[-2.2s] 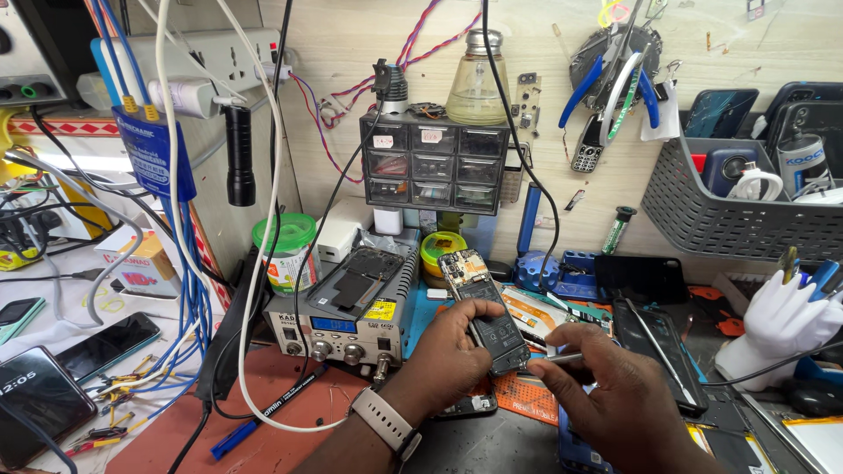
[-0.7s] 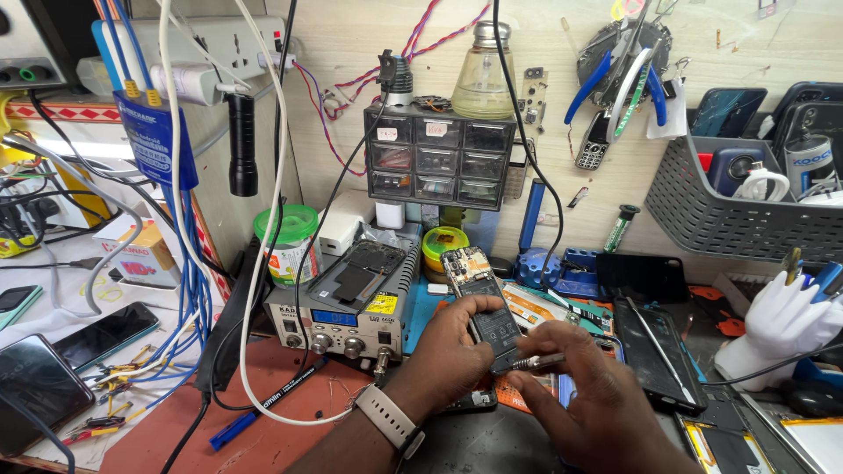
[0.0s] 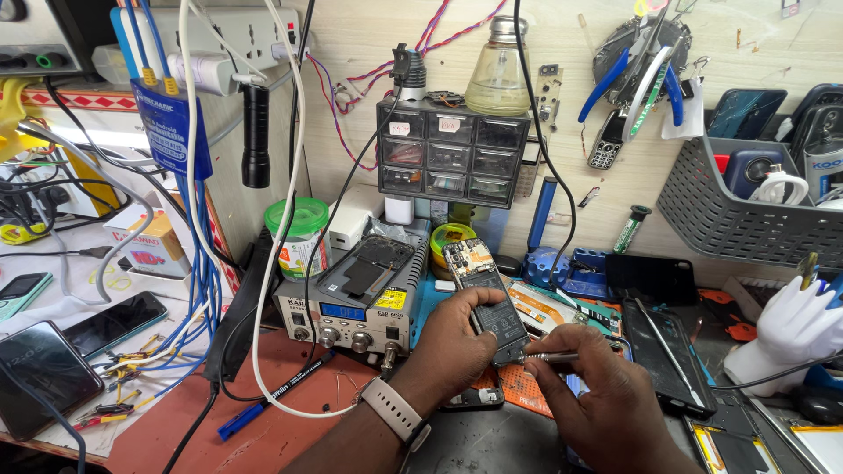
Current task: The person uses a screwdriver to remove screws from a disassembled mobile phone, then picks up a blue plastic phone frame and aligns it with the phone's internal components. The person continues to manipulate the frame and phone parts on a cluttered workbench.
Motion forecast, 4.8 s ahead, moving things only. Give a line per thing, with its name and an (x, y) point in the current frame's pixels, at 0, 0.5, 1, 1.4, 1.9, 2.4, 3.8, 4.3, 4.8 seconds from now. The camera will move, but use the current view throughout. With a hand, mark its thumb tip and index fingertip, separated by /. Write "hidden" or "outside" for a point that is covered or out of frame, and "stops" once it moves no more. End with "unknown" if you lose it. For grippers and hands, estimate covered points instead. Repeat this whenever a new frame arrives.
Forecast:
disassembled phone with exposed battery and board: (486, 302) (484, 302) (481, 302) (483, 303) (487, 303) (495, 310) (473, 313) stops
silver precision screwdriver: (548, 357) (539, 362) (535, 360) (536, 359) (542, 356) (551, 360) (533, 373) (530, 381) (520, 383)
left hand: (493, 337)/(505, 300) (489, 340)/(502, 302) (486, 340)/(500, 299) (485, 340)/(498, 298) (488, 340)/(503, 298) (500, 336)/(504, 288) (468, 287)/(496, 300) (468, 289)/(488, 300) (469, 291)/(486, 295)
right hand: (534, 369)/(547, 347) (530, 374)/(532, 353) (524, 374)/(531, 348) (521, 370)/(530, 345) (516, 366)/(544, 340) (533, 375)/(551, 354) (541, 389)/(541, 375) (524, 395)/(534, 378) (523, 396)/(534, 381)

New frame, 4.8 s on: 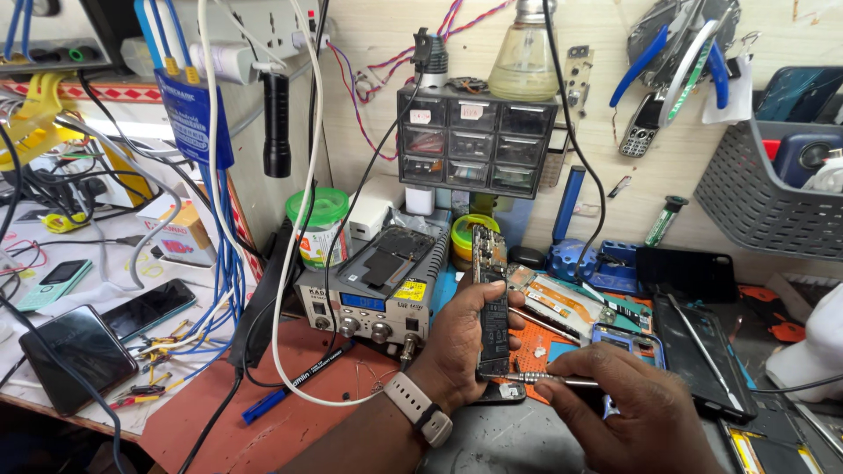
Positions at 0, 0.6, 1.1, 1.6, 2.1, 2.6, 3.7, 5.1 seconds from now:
disassembled phone with exposed battery and board: (491, 305) (482, 302) (493, 303) (503, 309) (509, 314) (533, 343) stops
silver precision screwdriver: (545, 379) (537, 378) (635, 321) (580, 337) (608, 331) (628, 329) stops
left hand: (492, 283)/(510, 288) (486, 278)/(504, 287) (486, 282)/(519, 277) (500, 297)/(509, 290) (510, 309)/(494, 267) (551, 350)/(553, 347) stops
right hand: (548, 393)/(560, 378) (537, 380)/(548, 374) (622, 340)/(613, 327) (579, 343)/(576, 331) (612, 327)/(619, 322) (640, 329)/(640, 309) stops

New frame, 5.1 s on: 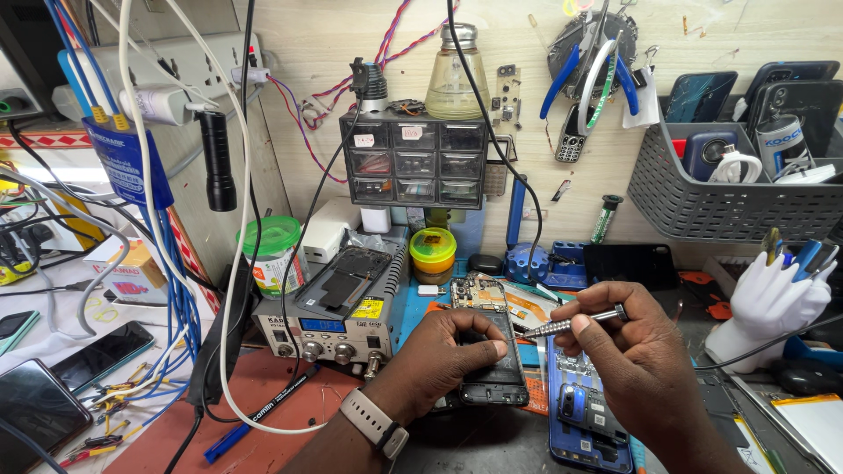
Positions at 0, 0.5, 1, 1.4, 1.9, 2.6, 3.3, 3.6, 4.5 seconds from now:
disassembled phone with exposed battery and board: (487, 341) (478, 329) (476, 327) (476, 327) (485, 336) (487, 335) (476, 324) (475, 325) (468, 323)
silver precision screwdriver: (572, 324) (551, 343) (539, 350) (541, 347) (565, 328) (574, 322) (545, 345) (538, 347) (534, 348)
left hand: (504, 350)/(503, 347) (480, 356)/(492, 315) (479, 357)/(490, 312) (482, 359)/(496, 322) (504, 353)/(505, 349) (503, 338)/(507, 339) (478, 350)/(496, 322) (479, 351)/(496, 321) (475, 344)/(487, 314)
right hand: (579, 320)/(578, 307) (564, 342)/(562, 326) (548, 346)/(547, 330) (552, 346)/(553, 330) (575, 328)/(575, 312) (586, 319)/(587, 302) (558, 339)/(556, 325) (547, 345)/(548, 332) (520, 360)/(540, 330)

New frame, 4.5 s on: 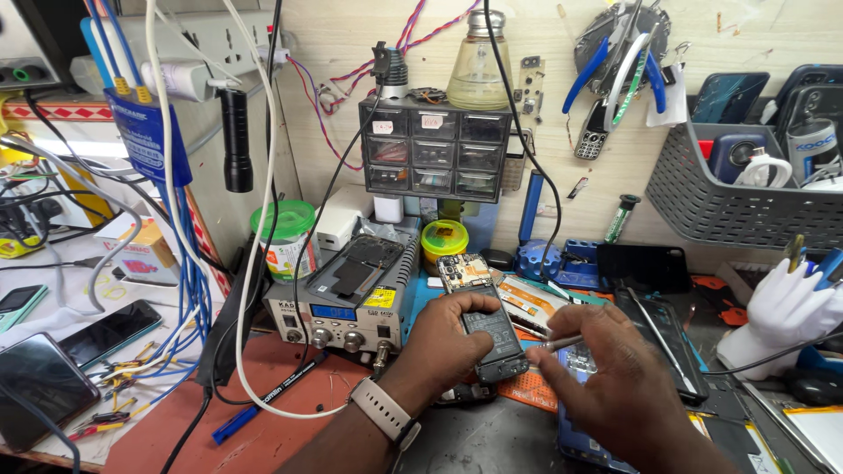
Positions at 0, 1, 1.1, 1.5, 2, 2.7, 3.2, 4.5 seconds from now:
disassembled phone with exposed battery and board: (481, 317) (482, 315) (482, 316) (481, 316) (471, 303) stops
silver precision screwdriver: (551, 345) (548, 346) (551, 344) (544, 347) (559, 356) (518, 389) stops
blue plastic phone back frame: (594, 400) (594, 400) (594, 400) (594, 400) (594, 400) (594, 400) (594, 400) (570, 396)
small black motherboard cover with blue camera bezel: (600, 409) (600, 409) (600, 409) (600, 409) (600, 409) (608, 407) (602, 380) (494, 427)
left hand: (488, 339)/(500, 309) (485, 338)/(499, 308) (486, 338)/(501, 308) (485, 339)/(499, 310) (477, 321)/(487, 291) stops
right hand: (536, 357)/(557, 328) (541, 362)/(550, 332) (533, 357)/(554, 319) (538, 361)/(544, 330) (562, 340)/(574, 335) (612, 411)/(597, 342) (602, 415)/(582, 344) (548, 414)/(601, 312)

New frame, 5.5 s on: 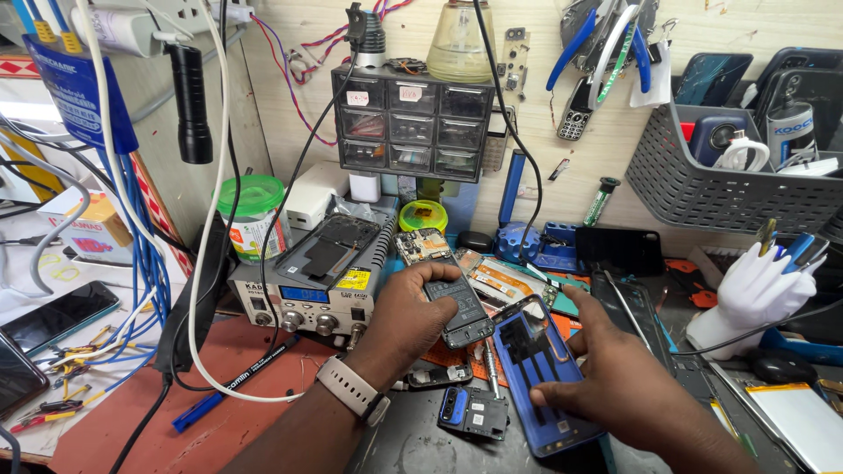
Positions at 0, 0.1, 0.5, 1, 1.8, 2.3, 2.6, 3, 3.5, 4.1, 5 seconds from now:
disassembled phone with exposed battery and board: (445, 287) (445, 288) (443, 286) (442, 286) (478, 297) (483, 310) (481, 318) (476, 310) (496, 326) (474, 312) (483, 304)
blue plastic phone back frame: (548, 374) (539, 381) (537, 340) (533, 333) (588, 304) (571, 321) (504, 423) (522, 414) (561, 315) (487, 319) (471, 297)
left hand: (450, 306)/(462, 278) (450, 306)/(463, 278) (448, 307)/(461, 277) (448, 304)/(460, 276) (465, 313)/(428, 234) (475, 319)/(467, 258) (484, 329)/(471, 268) (473, 326)/(437, 248) (508, 314)/(510, 322) (488, 310)/(496, 297) (446, 252)/(440, 229)
right hand: (537, 393)/(573, 285) (546, 391)/(577, 294) (555, 345)/(568, 274) (545, 356)/(543, 317) (627, 274)/(561, 262) (618, 282)/(558, 253) (522, 355)/(518, 297) (540, 334)/(538, 296) (515, 220)/(512, 192) (486, 304)/(537, 273) (489, 302)/(484, 290)

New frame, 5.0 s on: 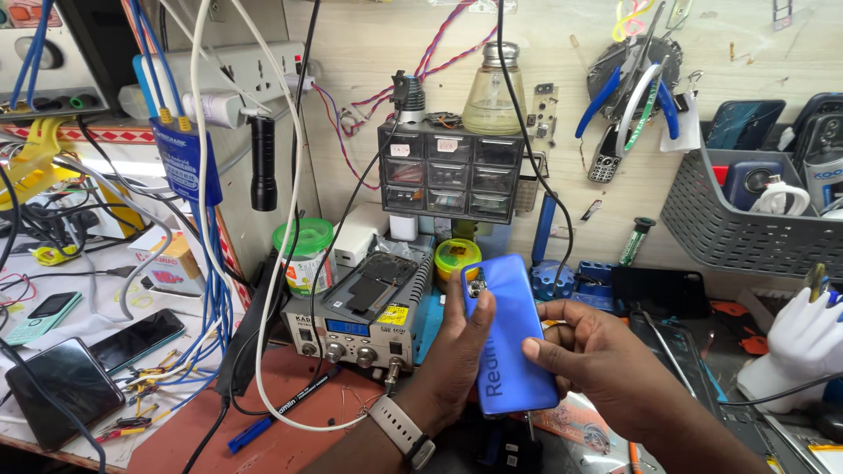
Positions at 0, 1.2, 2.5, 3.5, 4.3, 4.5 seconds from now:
disassembled phone with exposed battery and board: (520, 342) (534, 348) (538, 348) (527, 342) stops
blue plastic phone back frame: (508, 336) (490, 354) (500, 360) (491, 354) (501, 368) (500, 367)
left hand: (484, 292)/(478, 269) (482, 297)/(536, 319) (486, 304)/(536, 324) (473, 298)/(527, 299) (513, 324)/(493, 277) (504, 318)/(490, 278)
right hand: (526, 341)/(521, 328) (512, 368)/(532, 329) (519, 345)/(542, 329) (508, 345)/(510, 321) (512, 350)/(507, 324) (510, 352)/(501, 324)

